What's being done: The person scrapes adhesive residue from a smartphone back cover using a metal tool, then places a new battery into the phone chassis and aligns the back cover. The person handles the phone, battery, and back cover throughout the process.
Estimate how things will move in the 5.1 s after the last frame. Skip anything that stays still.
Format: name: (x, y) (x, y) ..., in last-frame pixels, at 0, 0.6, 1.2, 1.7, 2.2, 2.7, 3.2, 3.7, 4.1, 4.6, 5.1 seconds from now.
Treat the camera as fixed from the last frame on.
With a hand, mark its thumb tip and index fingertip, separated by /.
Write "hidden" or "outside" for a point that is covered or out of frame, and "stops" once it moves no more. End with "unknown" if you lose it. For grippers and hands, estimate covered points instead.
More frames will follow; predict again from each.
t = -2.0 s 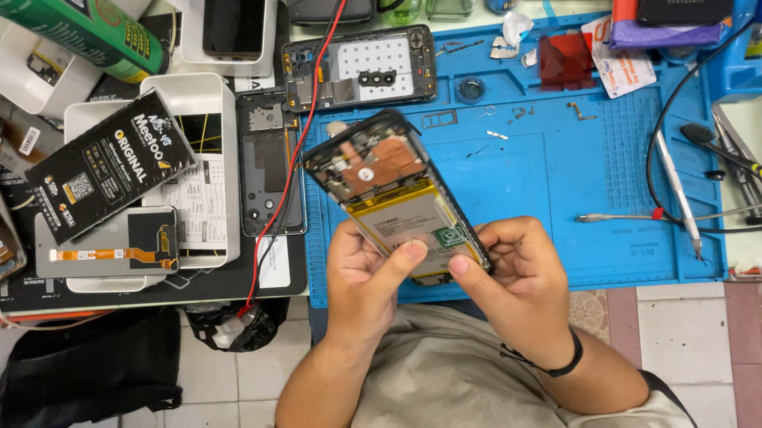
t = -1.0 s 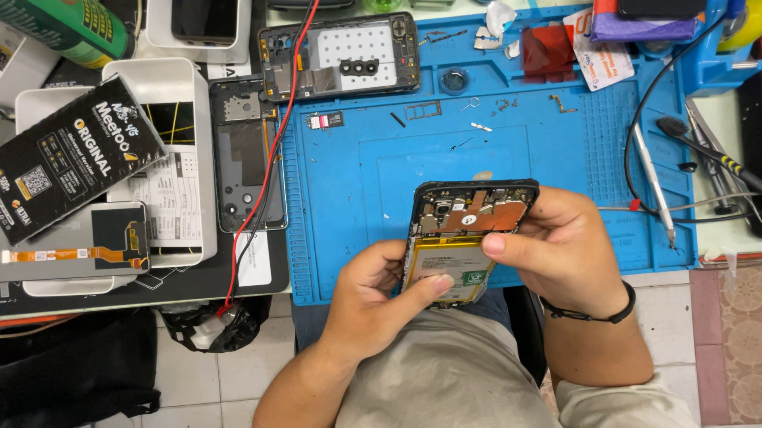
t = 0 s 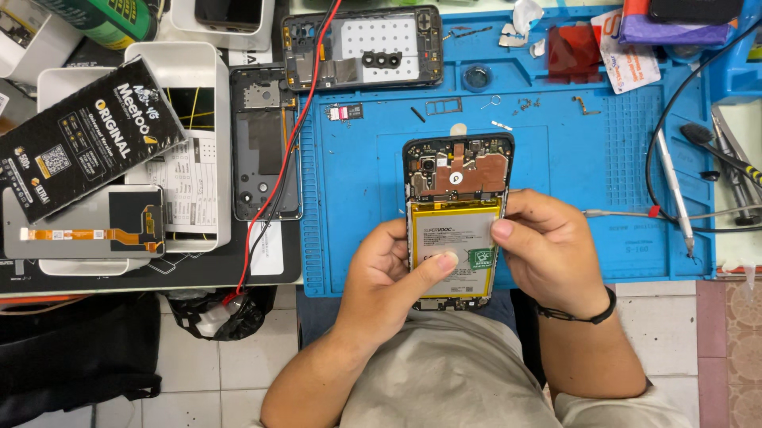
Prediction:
opened smartphone with yellow-edged battery: (456, 224) (478, 236) (494, 248) (460, 208) (459, 212) (455, 230) (469, 228) (458, 247) (452, 221) (488, 201) (495, 211)
left hand: (444, 261)/(438, 227) (454, 273)/(454, 242) (448, 328)/(486, 246) (482, 315)/(458, 219) (490, 313)/(463, 230) (423, 244)/(427, 223) (426, 256)/(427, 233) (441, 276)/(432, 243) (426, 265)/(413, 223) (437, 269)/(433, 228) (449, 274)/(452, 250)
right hand: (499, 224)/(485, 211) (485, 223)/(479, 199) (511, 222)/(491, 194) (484, 261)/(484, 212) (478, 266)/(485, 214) (483, 252)/(490, 225) (499, 243)/(554, 181) (475, 253)/(503, 229) (461, 272)/(484, 210) (491, 262)/(494, 235) (497, 262)/(504, 232)

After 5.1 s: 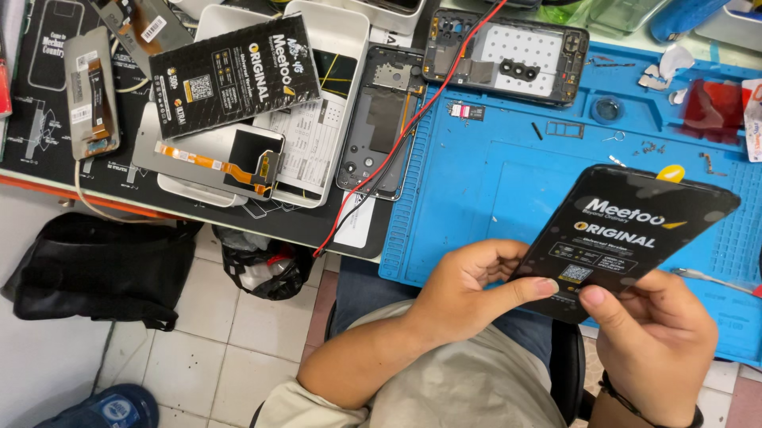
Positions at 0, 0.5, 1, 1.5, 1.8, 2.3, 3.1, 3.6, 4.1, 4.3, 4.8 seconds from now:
opened smartphone with yellow-edged battery: (610, 241) (544, 224) (532, 227) (538, 246) (558, 258) (608, 279) (549, 231) (546, 227) (549, 230) stops
left hand: (547, 290)/(551, 268) (580, 342)/(554, 246) (513, 266)/(523, 229) (518, 274)/(514, 240) (506, 272)/(495, 225) (451, 265)/(438, 263) (543, 340)/(541, 271) (531, 316)/(538, 265) (533, 316)/(539, 266) (535, 314)/(540, 266) (549, 316)/(553, 277)
right hand: (591, 292)/(607, 265) (543, 276)/(583, 268) (600, 271)/(628, 243) (577, 287)/(574, 257) (589, 290)/(584, 258) (643, 302)/(632, 276) (562, 255)/(583, 227) (591, 233)/(616, 179) (594, 232)/(617, 180) (586, 232)/(601, 179) (684, 224)/(696, 233)

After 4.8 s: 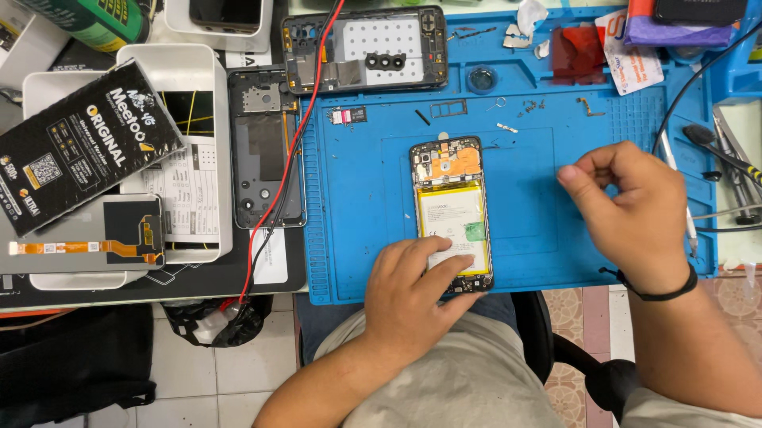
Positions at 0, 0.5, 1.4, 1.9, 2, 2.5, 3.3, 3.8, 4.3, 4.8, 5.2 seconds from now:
blue-edged black phone midframe: (267, 147) (267, 147) (267, 147) (267, 147) (267, 147) (267, 147) (267, 147) (276, 144) (271, 181) (400, 100) (498, 153)
red and black power leads: (294, 145) (294, 145) (294, 145) (293, 141) (305, 137) (341, 146) (333, 141) stops
left hand: (474, 294)/(465, 258) (445, 294)/(439, 270) (365, 262)/(365, 251) (265, 273)/(243, 265) (267, 271)/(248, 263) (331, 293)/(314, 278) (287, 273)/(264, 262) (334, 256)/(299, 228) (330, 252)/(291, 201) (294, 252)/(277, 238) (346, 281)/(344, 237)
right hand: (568, 172)/(582, 177) (529, 224)/(530, 212) (328, 192)/(312, 181) (293, 204)/(262, 197) (289, 206)/(273, 199) (302, 237)/(303, 233) (299, 233)/(294, 220) (304, 231)/(296, 220) (285, 269)/(284, 258) (517, 109)/(507, 130) (608, 238)/(595, 238)

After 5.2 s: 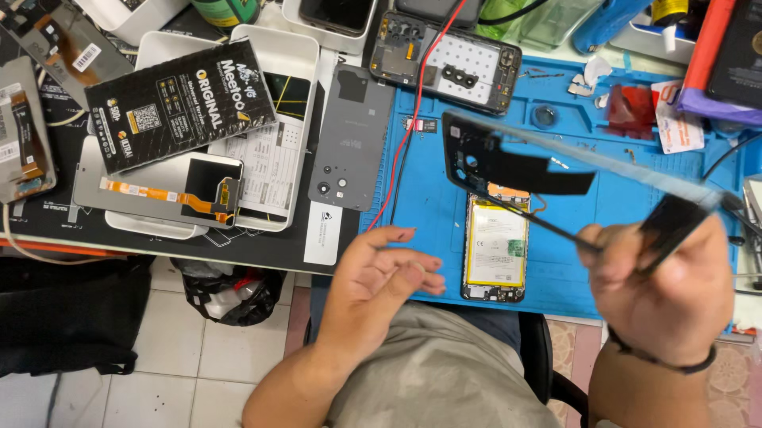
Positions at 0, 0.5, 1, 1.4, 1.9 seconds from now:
blue-edged black phone midframe: (566, 184) (434, 246) (432, 248) (417, 238) (461, 257)
left hand: (410, 271)/(408, 231) (425, 320)/(420, 208) (443, 320)/(440, 232) (452, 301)/(449, 237) (475, 322)/(466, 251)
right hand: (669, 274)/(654, 273) (466, 341)/(478, 333) (470, 341)/(479, 326) (574, 311)/(584, 301) (577, 288)/(580, 283)

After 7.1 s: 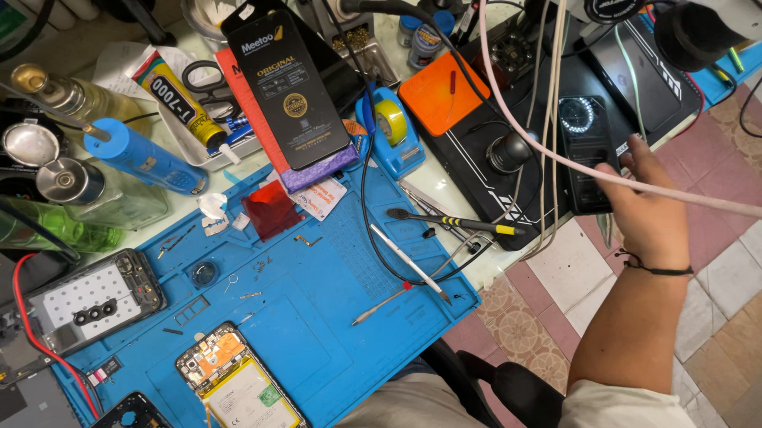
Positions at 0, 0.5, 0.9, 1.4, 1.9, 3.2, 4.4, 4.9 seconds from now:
right hand: (598, 170)/(631, 136) (606, 133)/(611, 141) unknown

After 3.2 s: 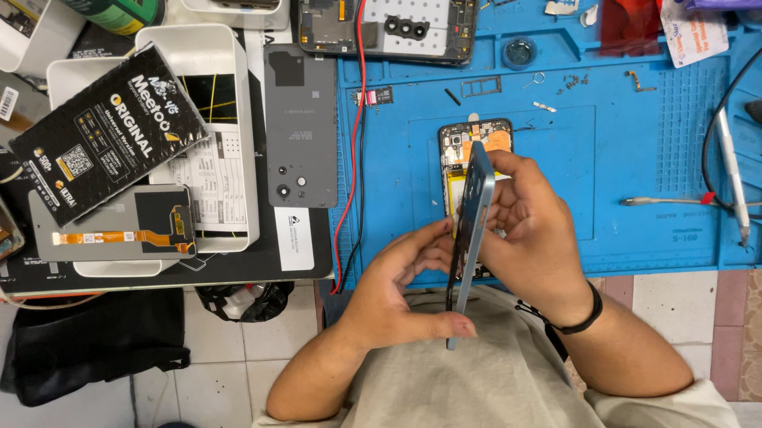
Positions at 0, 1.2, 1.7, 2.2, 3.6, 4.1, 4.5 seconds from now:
blue-edged black phone midframe: (469, 241) (465, 243) (463, 241) (454, 236) (448, 210) (448, 206) (443, 206)
left hand: (465, 333)/(453, 220) (459, 338)/(453, 226) (463, 338)/(454, 224) (457, 327)/(445, 222) (459, 263)/(421, 188) stops
right hand: (462, 221)/(477, 162) (465, 222)/(468, 197) (465, 220)/(471, 190) (481, 215)/(481, 190) (455, 178)/(474, 152) (453, 173)/(460, 160) (452, 185)/(453, 161)

